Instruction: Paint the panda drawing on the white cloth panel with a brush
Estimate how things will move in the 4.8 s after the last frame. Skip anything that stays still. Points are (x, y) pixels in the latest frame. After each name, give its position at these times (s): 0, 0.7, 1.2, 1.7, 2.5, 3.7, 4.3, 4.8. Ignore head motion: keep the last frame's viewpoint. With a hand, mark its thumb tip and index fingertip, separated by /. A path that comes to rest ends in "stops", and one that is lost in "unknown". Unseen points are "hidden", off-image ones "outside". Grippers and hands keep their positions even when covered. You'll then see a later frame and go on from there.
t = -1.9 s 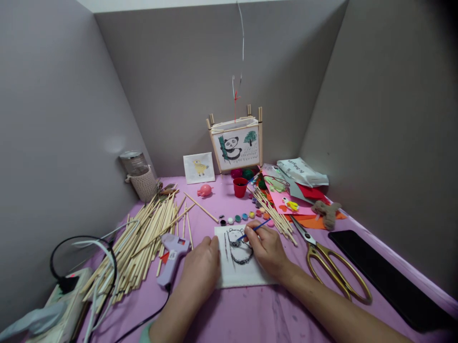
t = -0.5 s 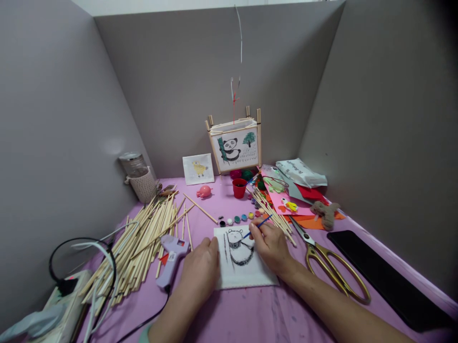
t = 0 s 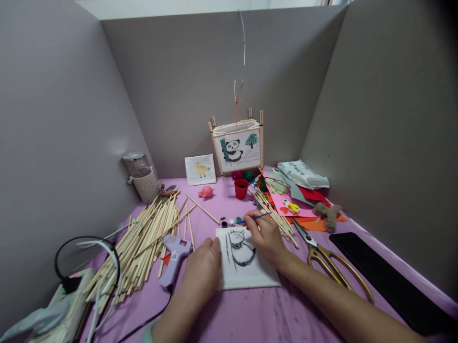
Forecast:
thin blue paintbrush: (256, 217) (257, 211) (258, 229) stops
right hand: (248, 217)/(244, 224) (248, 213)/(245, 219) (252, 227)/(249, 234) (250, 229)/(248, 238) stops

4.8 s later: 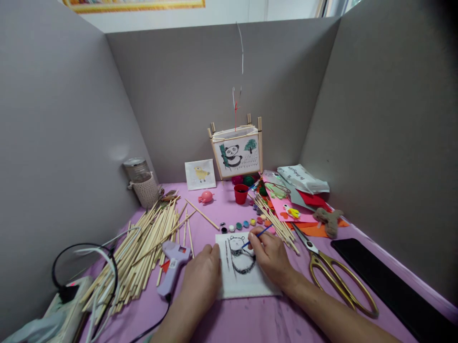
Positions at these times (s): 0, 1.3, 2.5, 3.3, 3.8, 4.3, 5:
thin blue paintbrush: (257, 236) (240, 220) (267, 219) (262, 228) (262, 230) (260, 231) (258, 232)
right hand: (252, 234)/(250, 245) (235, 219)/(233, 226) (262, 216)/(262, 220) (258, 220)/(257, 228) (256, 227)/(252, 232) (254, 229)/(250, 234) (253, 230)/(249, 235)

